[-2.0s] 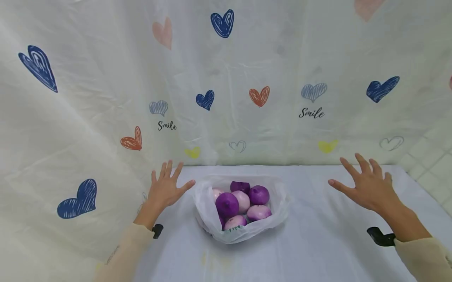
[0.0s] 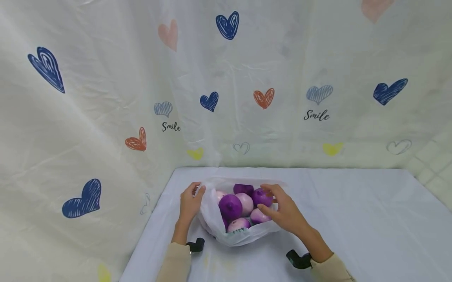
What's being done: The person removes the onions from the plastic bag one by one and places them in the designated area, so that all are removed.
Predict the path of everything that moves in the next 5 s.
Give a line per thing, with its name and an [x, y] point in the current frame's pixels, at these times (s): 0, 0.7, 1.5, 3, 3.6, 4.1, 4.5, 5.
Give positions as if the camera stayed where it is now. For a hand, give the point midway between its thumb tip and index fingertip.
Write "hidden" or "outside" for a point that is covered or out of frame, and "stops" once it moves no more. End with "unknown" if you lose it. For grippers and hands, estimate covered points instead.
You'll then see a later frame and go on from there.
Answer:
purple and white onion: [260, 215] [261, 216] [262, 215] [283, 189] [303, 182] [311, 182] [314, 187] [315, 192]
left hand: [209, 185] [211, 189] [209, 195] stops
right hand: [266, 197] [264, 211] [264, 217] [288, 190] [309, 182] [317, 182] [320, 185] [321, 190]

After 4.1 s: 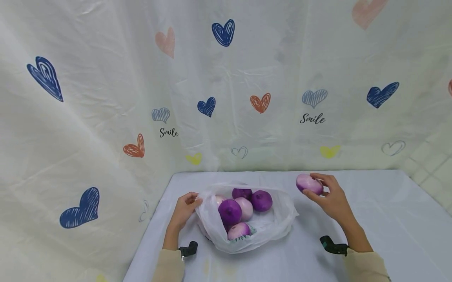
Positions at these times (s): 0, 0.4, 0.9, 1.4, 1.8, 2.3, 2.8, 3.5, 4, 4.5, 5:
purple and white onion: [309, 185] [313, 189] [313, 194] stops
right hand: [315, 184] [318, 187] [319, 192] [319, 193] [319, 192] [319, 193] [321, 188] [303, 178] [268, 197] [249, 217] [245, 228]

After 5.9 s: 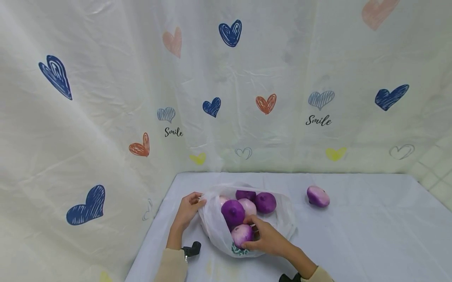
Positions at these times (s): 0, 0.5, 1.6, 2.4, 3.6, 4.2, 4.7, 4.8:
purple and white onion: [243, 235] [243, 233] [262, 210] [278, 196] [323, 181] [337, 184] [341, 189] [341, 190]
right hand: [248, 235] [250, 233] [268, 210] [286, 197] [335, 180] [348, 183] [352, 189] [353, 190]

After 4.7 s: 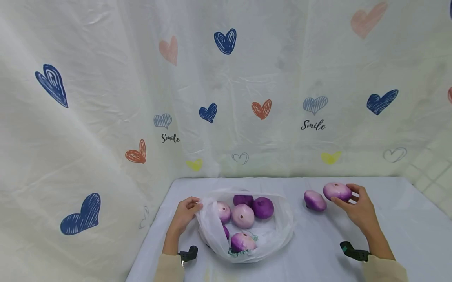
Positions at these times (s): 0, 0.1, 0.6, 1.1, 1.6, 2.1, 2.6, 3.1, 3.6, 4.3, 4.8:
right hand: [348, 191] [349, 193] [350, 198] [345, 198] [342, 199] [342, 198] [346, 196] [343, 185] [320, 183] [282, 199] [258, 219]

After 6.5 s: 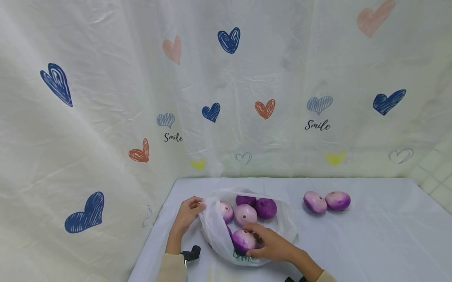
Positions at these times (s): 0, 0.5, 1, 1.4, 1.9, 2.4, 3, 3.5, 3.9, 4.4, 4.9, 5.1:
purple and white onion: [244, 241] [243, 240] [243, 240] [243, 239] [244, 240] [244, 239] [256, 217] [275, 199] [291, 190] [311, 183] [327, 180] [334, 180]
right hand: [251, 242] [251, 240] [250, 240] [251, 240] [251, 240] [251, 238] [264, 217] [286, 200] [302, 191] [322, 184] [340, 181] [346, 181]

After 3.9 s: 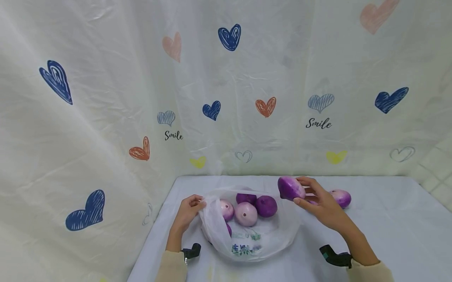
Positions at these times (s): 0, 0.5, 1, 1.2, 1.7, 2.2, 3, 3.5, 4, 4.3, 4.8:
purple and white onion: [291, 189] [312, 182] [328, 179] [335, 179] [348, 179] [358, 184] [367, 197] [365, 202] [362, 201] stops
right hand: [302, 190] [323, 183] [341, 180] [347, 180] [359, 179] [371, 184] [382, 196] [378, 200] [375, 200] stops

